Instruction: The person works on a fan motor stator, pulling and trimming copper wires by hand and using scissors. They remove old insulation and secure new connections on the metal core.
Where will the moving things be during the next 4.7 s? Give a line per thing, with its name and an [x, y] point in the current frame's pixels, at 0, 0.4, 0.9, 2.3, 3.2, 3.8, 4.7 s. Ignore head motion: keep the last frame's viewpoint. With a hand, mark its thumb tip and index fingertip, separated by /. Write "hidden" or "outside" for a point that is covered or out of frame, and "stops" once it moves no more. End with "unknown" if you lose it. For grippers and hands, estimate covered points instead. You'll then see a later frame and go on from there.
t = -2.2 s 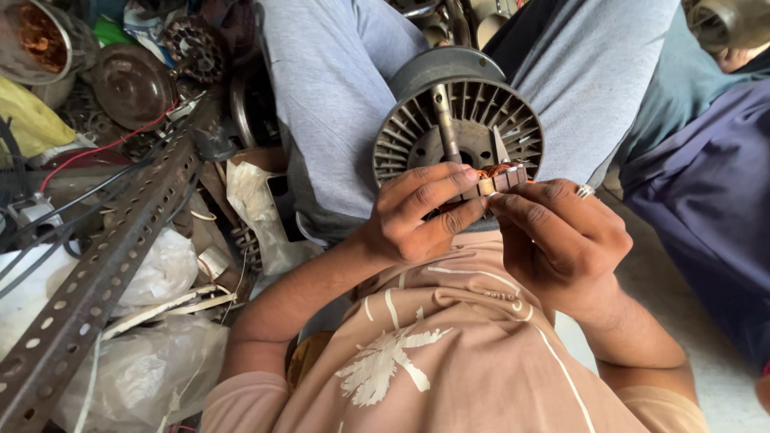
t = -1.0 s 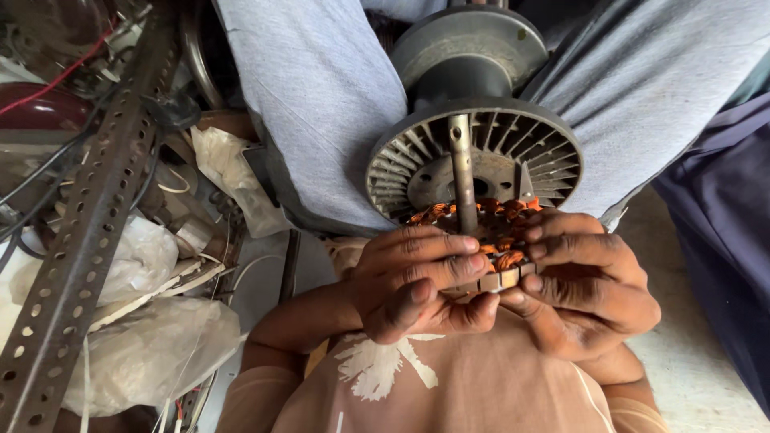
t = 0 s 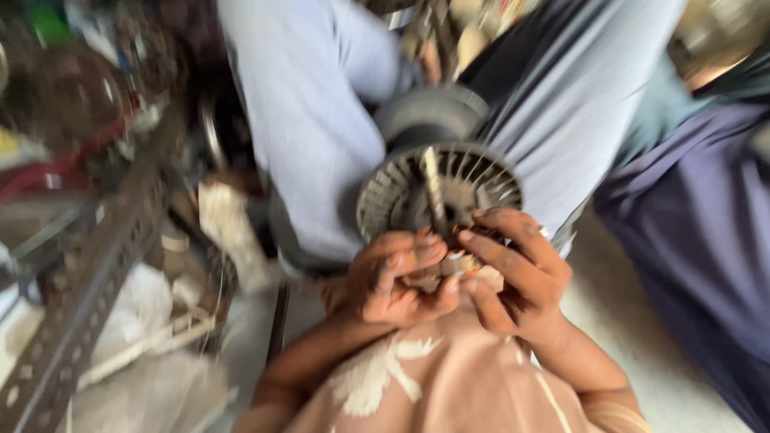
copper-wound fan stator with shaft: [448, 259] [453, 264] [446, 252] [442, 245] [437, 241] [424, 251] [422, 225]
left hand: [453, 275]/[395, 243] [450, 292]/[407, 235] [439, 268]/[417, 225] [434, 256]/[443, 254] [442, 255]/[455, 252] [437, 269]/[408, 216] [431, 261]/[381, 235]
right hand: [463, 274]/[474, 233] outside outside [465, 255]/[471, 264] [458, 255]/[454, 255] [452, 265]/[459, 260] [451, 269]/[472, 258]

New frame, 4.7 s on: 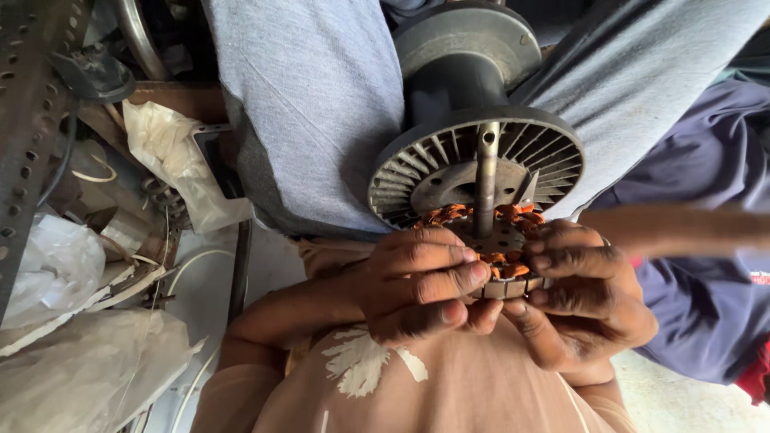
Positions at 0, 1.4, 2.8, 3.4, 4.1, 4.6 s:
copper-wound fan stator with shaft: [484, 250] [513, 284] [499, 264] [493, 261] [493, 263] [489, 268]
left hand: [494, 304]/[460, 300] [494, 316]/[481, 269] [474, 282]/[497, 294] [477, 281]/[497, 287] [478, 288]/[501, 289] [479, 287]/[507, 290]

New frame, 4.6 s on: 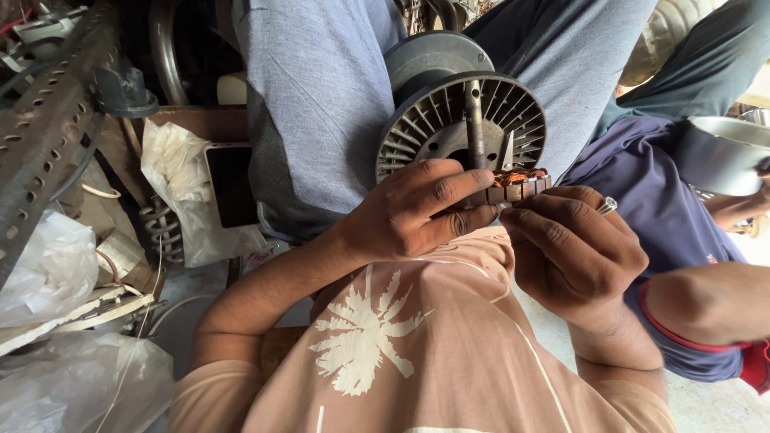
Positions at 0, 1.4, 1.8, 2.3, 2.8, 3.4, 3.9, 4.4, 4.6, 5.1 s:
copper-wound fan stator with shaft: [485, 189] [464, 186] [464, 180] [505, 218] [518, 253] [518, 266] [518, 252] [522, 244] [504, 216] [507, 226]
left hand: [477, 225]/[503, 210] [484, 224]/[441, 191] [488, 214]/[431, 206] [487, 253]/[478, 250] [489, 268]/[486, 265] [487, 278]/[480, 272] [468, 264]/[484, 269] [487, 270]/[486, 149] [499, 240]/[486, 112] [503, 259]/[518, 135]
right hand: [511, 209]/[513, 204] [493, 215]/[527, 204] [506, 215]/[542, 175] [565, 256]/[597, 231] [542, 279]/[567, 299] [554, 279]/[574, 303] [544, 266]/[585, 281] [621, 248]/[641, 238] [564, 220]/[580, 197] [561, 232]/[583, 203]

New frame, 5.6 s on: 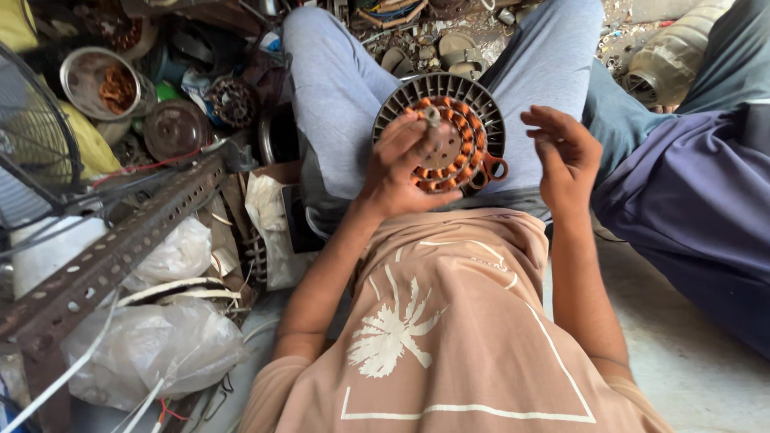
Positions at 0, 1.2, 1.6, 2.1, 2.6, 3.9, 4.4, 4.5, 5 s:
copper-wound fan stator with shaft: [438, 144] [432, 137] [427, 136] [434, 137] [431, 143] [404, 151] [400, 154] [402, 156] outside
copper-wound fan stator with shaft: hidden hidden hidden hidden hidden hidden outside outside [625, 145]
left hand: [458, 192]/[442, 126] [411, 140]/[419, 88] [415, 137]/[414, 86] [349, 131]/[346, 103] [402, 126]/[415, 83] [372, 129]/[390, 99] [384, 168]/[389, 115] [390, 173]/[399, 117] outside
right hand: [537, 137]/[536, 111] [465, 146]/[476, 109] [461, 143]/[473, 107] [539, 132]/[540, 109] [473, 127]/[460, 109] outside outside outside [681, 119]/[684, 107]

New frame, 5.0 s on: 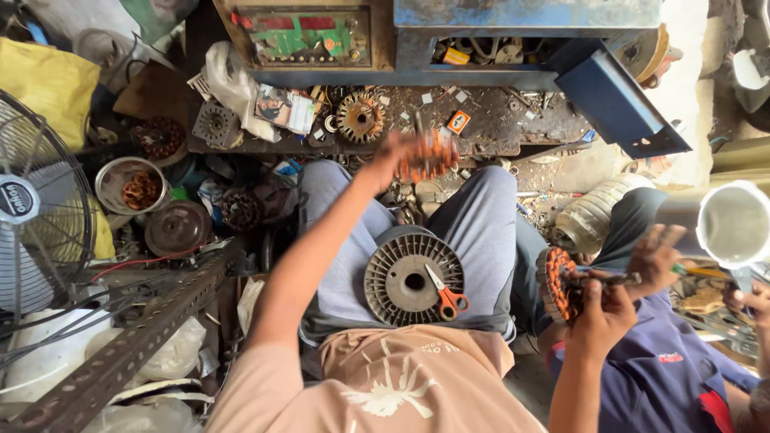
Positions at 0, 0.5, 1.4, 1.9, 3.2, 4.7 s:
copper-wound fan stator with shaft: [423, 156] [443, 117] hidden hidden [414, 109] [414, 109]
copper-wound fan stator with shaft: [562, 284] [539, 289] [415, 257] [413, 238] [417, 262] [409, 257]
left hand: [429, 140]/[433, 148] [443, 90]/[443, 97] [411, 265]/[404, 246] [401, 252]/[398, 228] [400, 262]/[401, 247] [402, 264]/[399, 249]
right hand: [594, 272]/[595, 264] [564, 273]/[561, 265] [431, 222]/[418, 219] [460, 233]/[449, 218] [459, 236]/[445, 227] [473, 268]/[478, 270]

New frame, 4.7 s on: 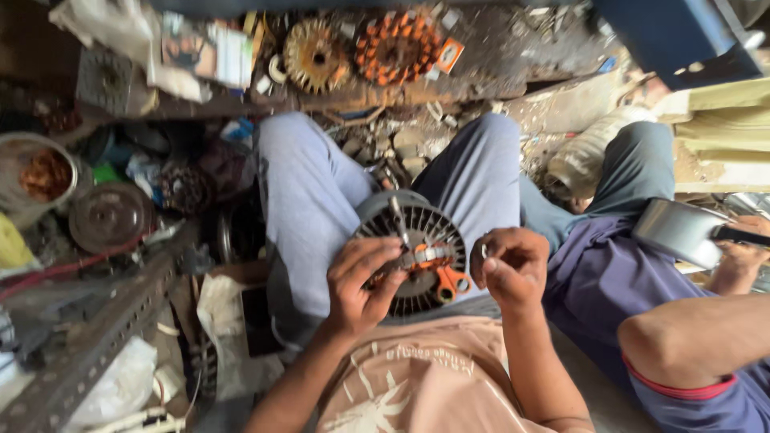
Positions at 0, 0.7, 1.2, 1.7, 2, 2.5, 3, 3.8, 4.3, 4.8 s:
copper-wound fan stator with shaft: [411, 259] [402, 236] [404, 229] [400, 232] [398, 231] [401, 231] [393, 234] [388, 230] [385, 221] [380, 224]
small white insulation strip: [485, 251] [436, 244] [425, 241] [415, 238] [409, 236] [408, 234] [403, 243] [402, 248] hidden hidden
left hand: [403, 268]/[397, 248] [404, 252]/[397, 242] [398, 252]/[406, 241] [403, 254]/[406, 242] [404, 252]/[406, 239] [400, 253]/[408, 241] [395, 243]/[391, 197] [399, 253]/[374, 204] [395, 238]/[371, 215] [397, 239]/[372, 209]
right hand: [490, 265]/[495, 265] [444, 247]/[448, 239] [432, 238]/[422, 235] [421, 238]/[421, 235] [416, 238]/[416, 232] [418, 238]/[410, 231] [411, 257]/[404, 239] [409, 245]/[418, 234] [404, 240]/[418, 237] [402, 234]/[417, 224]

